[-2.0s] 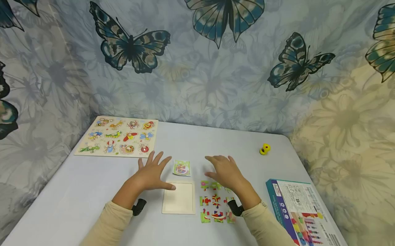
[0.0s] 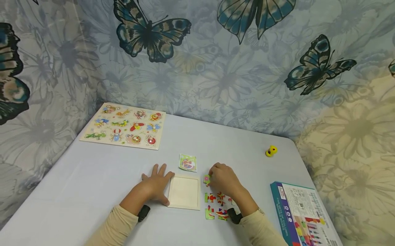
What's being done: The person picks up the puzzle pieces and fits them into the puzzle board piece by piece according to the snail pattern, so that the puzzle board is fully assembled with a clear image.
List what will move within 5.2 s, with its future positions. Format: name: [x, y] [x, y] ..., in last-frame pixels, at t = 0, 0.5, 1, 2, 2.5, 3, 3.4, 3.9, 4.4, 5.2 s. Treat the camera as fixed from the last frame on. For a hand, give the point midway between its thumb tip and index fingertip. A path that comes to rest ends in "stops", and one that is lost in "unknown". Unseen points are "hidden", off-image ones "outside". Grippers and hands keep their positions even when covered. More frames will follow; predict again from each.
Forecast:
green corner puzzle piece with pink flower: [207, 180] [181, 182] [177, 182] stops
green edge puzzle piece with small red tab: [223, 183] [223, 183] [223, 183] [221, 184] [221, 183] [199, 181] [185, 182] stops
right hand: [214, 182] [187, 183] [183, 183] [226, 186] [226, 186] [206, 184] [191, 184] [190, 185] [207, 184] [238, 188]

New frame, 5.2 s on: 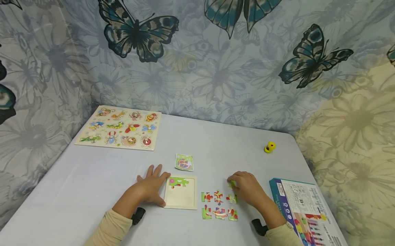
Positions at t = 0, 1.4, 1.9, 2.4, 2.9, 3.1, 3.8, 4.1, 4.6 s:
green corner puzzle piece with white flowers: [233, 184] [190, 182] stops
green and red edge puzzle piece: [207, 197] hidden hidden [207, 197] [206, 197] [203, 197] [173, 191] stops
right hand: [235, 186] [196, 185] [198, 186] [211, 198] [213, 200] [209, 198] [179, 192] stops

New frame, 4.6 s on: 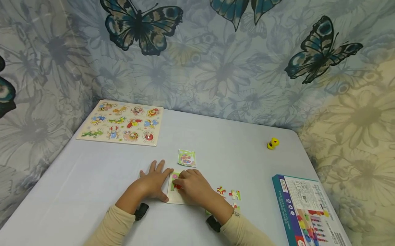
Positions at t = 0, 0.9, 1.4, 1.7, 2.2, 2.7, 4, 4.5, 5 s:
red snail shell puzzle piece with four tabs: [221, 191] [221, 192] [221, 193] [221, 193] [211, 188] [185, 188] stops
right hand: [182, 187] [200, 187] [227, 196] [227, 195] [217, 191] [192, 190] [201, 188] [240, 198] [242, 198]

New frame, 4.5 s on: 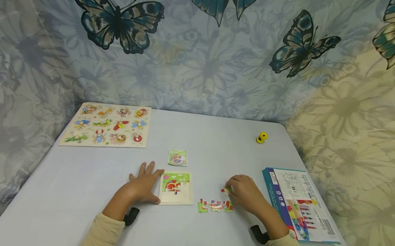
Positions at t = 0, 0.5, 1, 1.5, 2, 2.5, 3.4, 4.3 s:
green edge puzzle piece with snail face: [226, 191] [226, 190] [200, 183] [184, 186] stops
green corner puzzle piece with red tab: [202, 206] [202, 206] [202, 206] [202, 206] [202, 206] [202, 206] [197, 204] [165, 197]
right hand: [232, 193] [234, 194] [207, 187] [191, 190] [190, 190] [198, 196] [202, 205] [173, 196]

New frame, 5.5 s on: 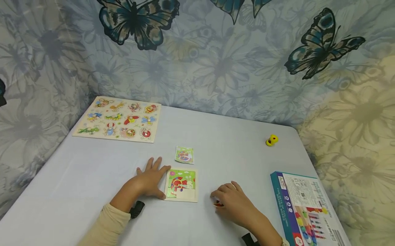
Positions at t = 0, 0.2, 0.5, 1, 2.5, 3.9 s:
red and white striped puzzle piece: [218, 204] [219, 206] [219, 205] [208, 200] [181, 193] [181, 193]
right hand: [219, 205] [224, 208] [225, 208] [214, 201] [205, 197] [206, 199]

